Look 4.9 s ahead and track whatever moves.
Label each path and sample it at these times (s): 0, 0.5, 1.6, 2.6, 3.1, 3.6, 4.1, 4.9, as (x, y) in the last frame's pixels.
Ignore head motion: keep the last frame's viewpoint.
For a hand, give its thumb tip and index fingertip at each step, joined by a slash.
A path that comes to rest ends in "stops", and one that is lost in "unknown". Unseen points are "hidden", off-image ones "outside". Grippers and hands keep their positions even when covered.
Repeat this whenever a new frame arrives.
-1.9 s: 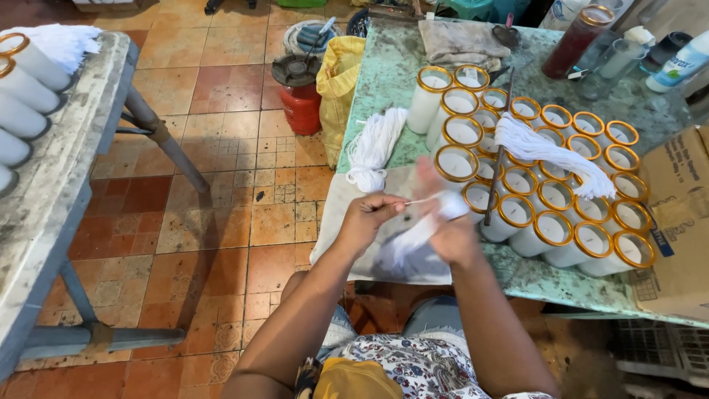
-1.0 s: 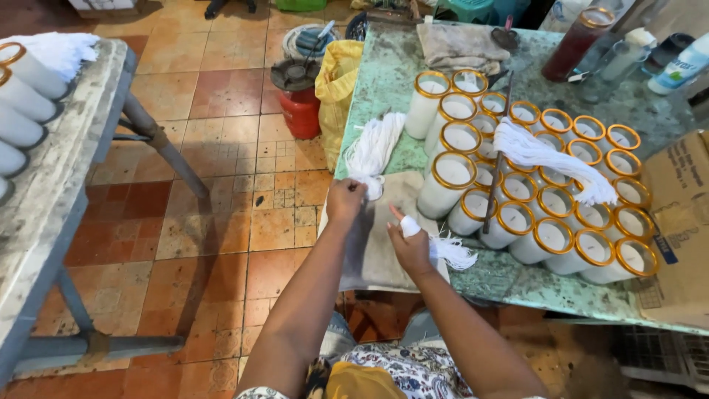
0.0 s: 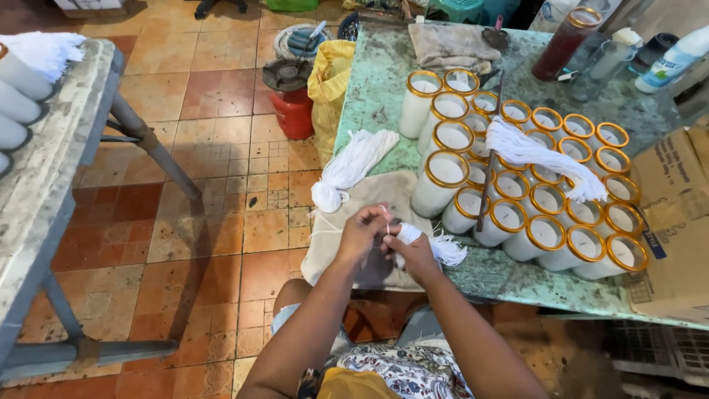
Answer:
loose bundle of white wicks: (430, 242) (432, 264) (431, 246) (433, 264) (434, 260) (435, 265) (433, 268) (438, 254)
single white wick string: (385, 225) (366, 230) (390, 237) (392, 234) (401, 235) (381, 245) (385, 248) (377, 237)
left hand: (393, 214)/(389, 211) (303, 202)/(295, 192) (395, 230)/(392, 232) (389, 175)/(393, 175) (377, 239)/(371, 248) (334, 235)/(337, 231) (343, 256)/(344, 256) (314, 232)/(316, 232)
right hand: (384, 238)/(384, 229) (438, 235)/(431, 233) (406, 236)/(401, 239) (440, 234)/(433, 233) (456, 232)/(452, 231) (470, 242)/(467, 240) (469, 245)/(466, 242) (434, 245)/(437, 239)

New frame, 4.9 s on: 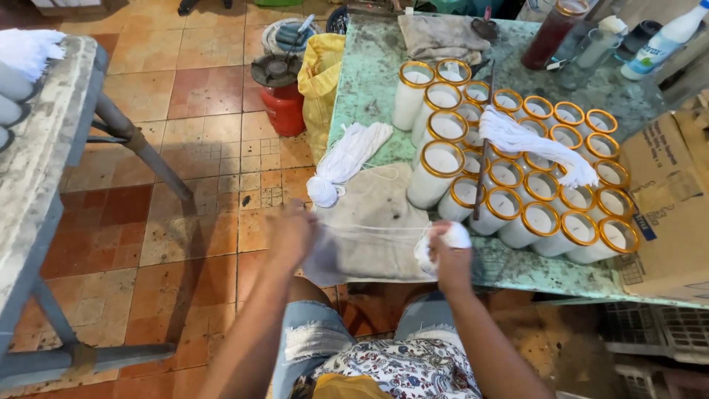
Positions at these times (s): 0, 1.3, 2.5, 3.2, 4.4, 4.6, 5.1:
loose bundle of white wicks: (436, 244) (413, 230) (410, 222) (418, 224) (412, 231) (417, 225) (423, 262)
single white wick string: (374, 229) (394, 209) (397, 197) (407, 198) (390, 209) (392, 215) (371, 225)
left hand: (311, 226)/(313, 227) (392, 212)/(391, 207) (390, 199)/(390, 194) (412, 204)/(412, 198) (393, 203)/(393, 198) (395, 216)/(395, 220) (311, 218)/(314, 219)
right hand: (432, 236)/(435, 229) (401, 202)/(398, 202) (412, 190)/(408, 197) (417, 206)/(418, 195) (386, 219)/(383, 214) (401, 210)/(395, 211) (445, 219)/(444, 216)

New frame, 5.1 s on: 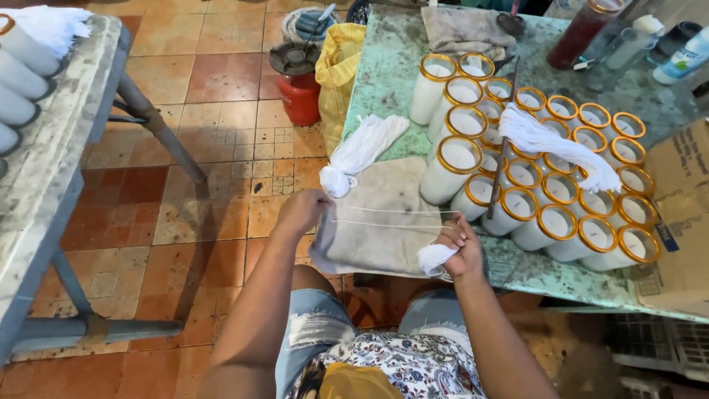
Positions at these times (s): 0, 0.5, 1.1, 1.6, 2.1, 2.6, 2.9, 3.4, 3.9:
loose bundle of white wicks: (435, 257) (435, 259) (441, 259) (439, 221) (423, 236) (424, 223) (426, 223) (426, 218) (448, 216)
single white wick string: (385, 217) (391, 216) (391, 220) (403, 213) (413, 212) (405, 196) (413, 197) (417, 195) (409, 187)
left hand: (325, 206)/(329, 207) (342, 209)/(341, 206) (334, 222)/(330, 219) (403, 210)/(407, 202) (410, 213)/(409, 206) (402, 196)/(401, 191) (413, 202)/(410, 199) (412, 198)/(412, 193) (364, 169)/(363, 166)
right hand: (461, 216)/(460, 213) (465, 217)/(462, 215) (467, 222)/(463, 217) (406, 224)/(410, 219) (418, 204)/(412, 213) (414, 199)/(410, 200) (418, 197)/(416, 196) (442, 185)/(433, 193) (472, 177)/(474, 156)

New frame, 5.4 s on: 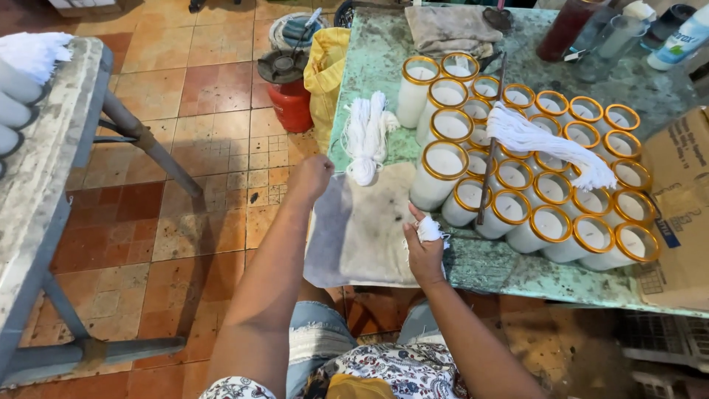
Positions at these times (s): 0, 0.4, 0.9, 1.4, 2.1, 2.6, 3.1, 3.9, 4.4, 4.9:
loose bundle of white wicks: (429, 231) (430, 232) (430, 233) (406, 232) (426, 256) (428, 257) (429, 258) (429, 260) (418, 236) (395, 253)
single white wick string: (338, 174) (350, 170) (298, 130) (387, 235) (373, 228) (373, 226) (376, 231) (368, 222) (368, 235) (393, 228)
left hand: (330, 169)/(332, 168) (353, 176)/(351, 174) (273, 113)/(274, 116) (387, 238)/(391, 236) (328, 226)/(333, 224) (344, 255)/(341, 253) (327, 242)/(329, 241) (298, 218)/(294, 217) (354, 227)/(363, 213) (390, 230)/(390, 223)
right hand: (406, 225)/(412, 204) (406, 227)/(411, 207) (406, 230)/(410, 210) (376, 245)/(382, 225) (440, 225)/(437, 226) (453, 226)/(449, 225) (453, 227)/(448, 225) (444, 230)/(446, 229) (388, 232)/(391, 231) (396, 222)/(393, 233)

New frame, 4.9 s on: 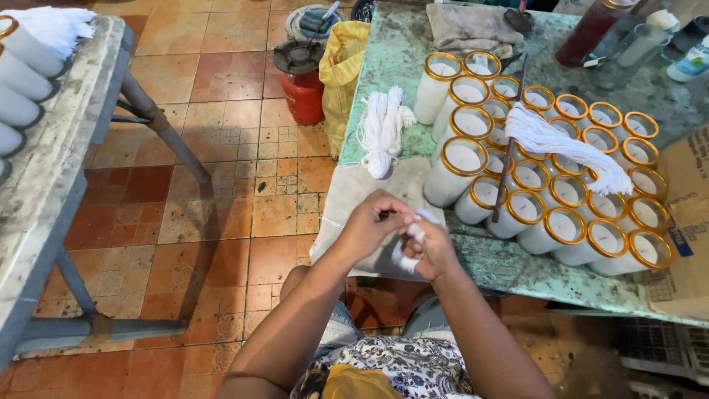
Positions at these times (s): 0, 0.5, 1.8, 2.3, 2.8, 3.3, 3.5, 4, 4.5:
loose bundle of white wicks: (409, 244) (423, 228) (410, 237) (415, 234) (412, 241) (409, 241) (408, 237) stops
single white wick string: (410, 218) (403, 205) (406, 208) hidden hidden hidden hidden hidden hidden
left hand: (409, 219)/(410, 213) (397, 204)/(396, 201) (407, 201)/(409, 197) (404, 203)/(410, 195) (415, 225)/(448, 201) (403, 216)/(434, 190) (406, 215)/(426, 199) (409, 219)/(431, 203) (404, 211)/(416, 180)
right hand: (412, 214)/(408, 224) (408, 211)/(406, 210) (410, 250)/(394, 240) (396, 259)/(398, 249) (401, 269)/(400, 263) (397, 243)/(403, 241) (396, 251)/(402, 249) (396, 247)/(401, 247) (409, 211)/(409, 207)

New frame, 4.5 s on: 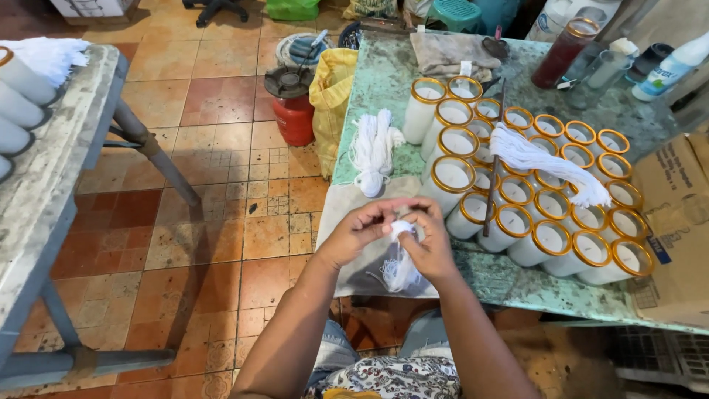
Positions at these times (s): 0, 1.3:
loose bundle of white wicks: (400, 253) (394, 224)
left hand: (398, 231)/(407, 201) (401, 233)/(391, 234)
right hand: (402, 230)/(402, 226) (420, 213)/(417, 211)

